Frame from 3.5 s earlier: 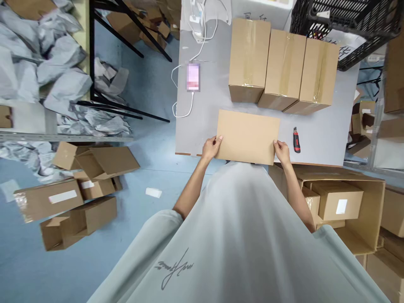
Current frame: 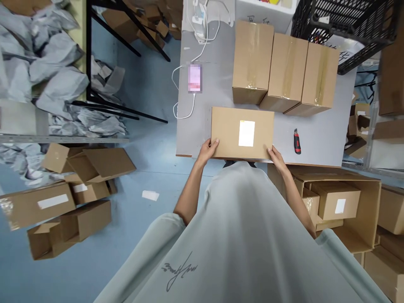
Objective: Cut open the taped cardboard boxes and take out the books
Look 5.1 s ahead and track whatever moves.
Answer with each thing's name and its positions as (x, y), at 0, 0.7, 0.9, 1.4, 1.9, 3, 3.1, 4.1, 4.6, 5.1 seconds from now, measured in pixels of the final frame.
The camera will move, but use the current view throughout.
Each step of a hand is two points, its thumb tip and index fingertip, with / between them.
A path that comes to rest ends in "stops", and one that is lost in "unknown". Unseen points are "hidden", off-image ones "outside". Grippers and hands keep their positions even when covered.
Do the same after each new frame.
cardboard box with white label: (242, 134) (243, 136) (243, 136) (243, 136) (243, 136) (248, 135) (248, 133) (248, 127) (240, 129) (237, 128)
taped cardboard box: (252, 61) (252, 61) (256, 58) (285, 71) (293, 69) stops
taped cardboard box: (287, 72) (287, 72) (291, 70) (320, 79) (328, 77) stops
taped cardboard box: (319, 78) (319, 78) (327, 76) (354, 85) (359, 80) stops
red and black utility knife: (297, 141) (297, 141) (297, 141) (297, 141) (297, 141) (289, 129) (288, 127) (293, 122) (235, 129) (233, 130)
left hand: (218, 139)/(218, 138) (224, 93)/(214, 87) (240, 71)/(231, 67) (271, 87)/(259, 79) (275, 92)/(261, 83) (225, 122)/(220, 117) (225, 118)/(219, 112) (222, 134)/(216, 121) (217, 137)/(221, 124) (217, 138)/(221, 124)
right hand: (268, 147)/(266, 142) (298, 128)/(306, 128) (313, 105)/(322, 111) (338, 111)/(336, 115) unknown

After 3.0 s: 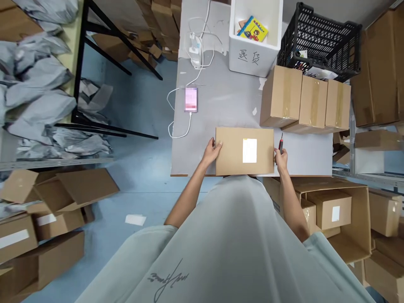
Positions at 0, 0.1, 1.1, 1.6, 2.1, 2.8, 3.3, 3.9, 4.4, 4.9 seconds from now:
cardboard box with white label: (245, 151) (245, 150) (247, 147) (240, 150) (237, 149) (242, 148) (245, 149) (233, 153) (254, 144) (277, 149)
red and black utility knife: (284, 145) (283, 144) (288, 141) (236, 150) (234, 151) (238, 150) (277, 150) (300, 143) (298, 150) (314, 149)
left hand: (224, 141)/(217, 136) (224, 138)/(217, 132) (223, 155)/(216, 142) (219, 159)/(221, 145) (219, 160)/(221, 145) (219, 159)/(221, 145) (222, 157)/(219, 144) (214, 154)/(204, 144) (224, 150)/(213, 142) (244, 141)/(244, 136)

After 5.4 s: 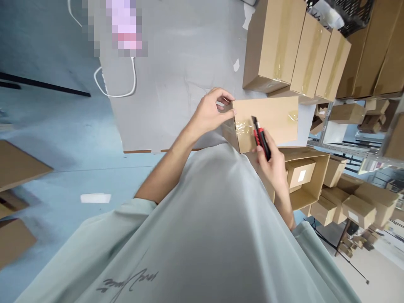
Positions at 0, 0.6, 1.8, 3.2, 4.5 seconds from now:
red and black utility knife: (261, 139) (243, 140) (267, 160) (295, 127) (290, 135)
left hand: (235, 111)/(233, 102) (236, 113)/(233, 103) (237, 113)/(236, 103) (285, 125)/(288, 115) (288, 123)/(280, 119)
right hand: (256, 148)/(257, 128) (244, 149)/(245, 130) (267, 166)/(272, 147) (296, 135)/(294, 119) (292, 152)/(292, 134)

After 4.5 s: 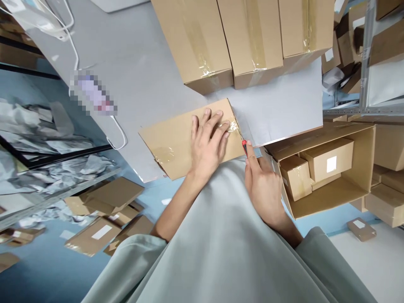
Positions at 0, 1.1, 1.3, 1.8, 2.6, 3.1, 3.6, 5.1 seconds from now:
cardboard box with white label: (191, 139) (192, 140) (192, 140) (197, 142) (197, 143) (195, 141) (197, 142) (203, 131)
red and black utility knife: (244, 145) (245, 144) (244, 140) (249, 150) (250, 151) (250, 155) (254, 155) (238, 122)
left hand: (227, 133)/(228, 124) (230, 136)/(232, 122) (230, 136)/(234, 124) (233, 138)/(237, 127) (237, 144)/(238, 127) stops
right hand: (252, 167)/(248, 142) (250, 172)/(248, 139) (249, 170)/(248, 138) (253, 176)/(252, 145) (255, 175)/(250, 150) (254, 183)/(252, 157) (251, 174)/(255, 152) (231, 130)/(241, 117)

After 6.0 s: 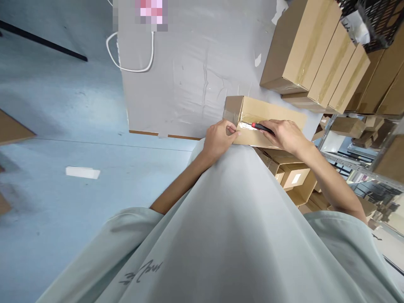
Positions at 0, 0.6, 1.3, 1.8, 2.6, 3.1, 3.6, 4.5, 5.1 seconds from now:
cardboard box with white label: (264, 123) (264, 123) (271, 126) (272, 129) (252, 99) (275, 112) (278, 120) stops
red and black utility knife: (260, 127) (260, 129) (272, 131) (303, 145) (283, 126) (312, 135) (307, 141) (309, 146) (259, 138)
left hand: (239, 133)/(235, 132) (238, 132)/(234, 133) (243, 129)/(235, 130) (247, 131)/(239, 130) (219, 115)/(209, 114) (233, 120)/(222, 121) (245, 123)/(248, 95) (248, 123)/(255, 92) (252, 102)/(257, 95)
right hand: (262, 131)/(257, 128) (262, 133)/(258, 133) (281, 134)/(274, 133) (308, 148)/(302, 146) (282, 120)/(274, 120) (307, 132)/(303, 127) (303, 140)/(303, 133) (306, 143)/(308, 137) (257, 144)/(260, 127)

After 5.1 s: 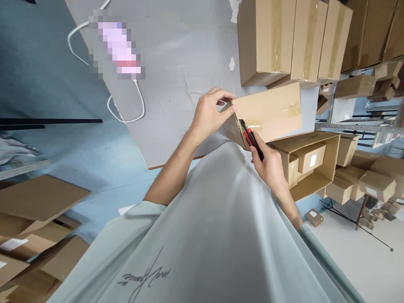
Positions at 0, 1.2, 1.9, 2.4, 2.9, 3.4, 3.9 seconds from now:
cardboard box with white label: (264, 115) (268, 114) (258, 112) (277, 108) (275, 106) (282, 106) (249, 117)
red and black utility knife: (252, 140) (312, 113) (301, 109) (301, 113) (296, 104) (304, 121) (282, 116)
left hand: (234, 108)/(236, 100) (243, 122)/(231, 101) (251, 115)/(224, 98) (296, 105)/(289, 97) (295, 105)/(288, 97) (291, 102)/(282, 91) (230, 121)/(217, 122)
right hand: (251, 147)/(250, 129) (304, 118)/(305, 119) (301, 117)/(297, 108) (304, 122)/(300, 106) (293, 125)/(296, 101) (307, 128)/(303, 118) (283, 121)/(282, 119)

